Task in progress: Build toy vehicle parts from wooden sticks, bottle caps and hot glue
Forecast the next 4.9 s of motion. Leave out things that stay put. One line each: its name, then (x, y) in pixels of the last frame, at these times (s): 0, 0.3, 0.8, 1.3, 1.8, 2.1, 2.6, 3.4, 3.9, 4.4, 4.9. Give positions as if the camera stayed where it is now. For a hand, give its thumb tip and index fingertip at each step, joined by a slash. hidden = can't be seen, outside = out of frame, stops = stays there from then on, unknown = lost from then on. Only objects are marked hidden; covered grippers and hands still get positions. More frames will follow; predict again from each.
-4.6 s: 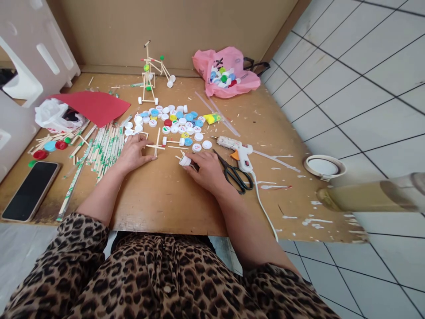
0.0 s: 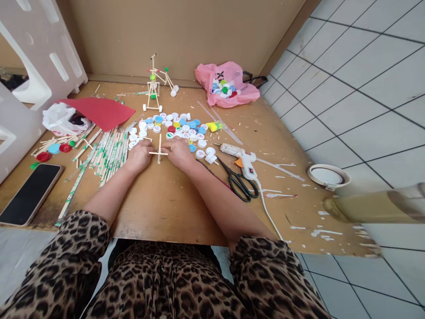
stick axle with two white cap wheels: (177, 148) (177, 148) (177, 148) (177, 148) (175, 144) (178, 141) (179, 170) (174, 180) (173, 179) stops
left hand: (150, 150)/(156, 155) (151, 150)/(154, 155) (149, 150)/(155, 152) (148, 150)/(154, 152) (148, 150)/(154, 152) (149, 147)/(152, 149) (147, 172)/(146, 177) (164, 180)/(168, 176) (163, 183)/(165, 175) (161, 180)/(165, 175) (161, 180)/(165, 176)
right hand: (161, 147)/(158, 155) (162, 147)/(158, 154) (179, 147)/(172, 150) (189, 148)/(184, 150) (178, 145)/(178, 144) (183, 141)/(183, 140) (181, 171)/(181, 177) (174, 182)/(174, 182) (184, 184)/(182, 181) (182, 181)/(178, 177) (180, 182)/(178, 177)

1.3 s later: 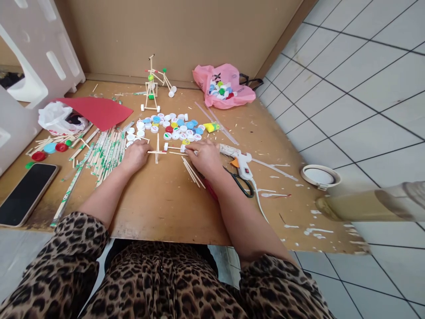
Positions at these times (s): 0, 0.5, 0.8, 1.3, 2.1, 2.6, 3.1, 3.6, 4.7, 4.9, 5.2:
stick axle with two white cap wheels: (175, 148) (172, 144) (176, 141) (176, 170) (171, 180) stops
left hand: (146, 150)/(151, 152) (146, 150)/(151, 151) (147, 147)/(150, 149) (144, 172)/(143, 177) (161, 180)/(165, 176) (160, 182)/(162, 175) (159, 179)/(163, 175) stops
right hand: (186, 148)/(181, 150) (175, 145)/(176, 144) (181, 141)/(180, 140) (178, 171)/(178, 177) (171, 182)/(171, 182) (181, 183)/(180, 181) (179, 180)/(176, 177) (178, 182)/(175, 177) (180, 181)/(180, 181) (180, 181)/(180, 182) (178, 181)/(177, 177)

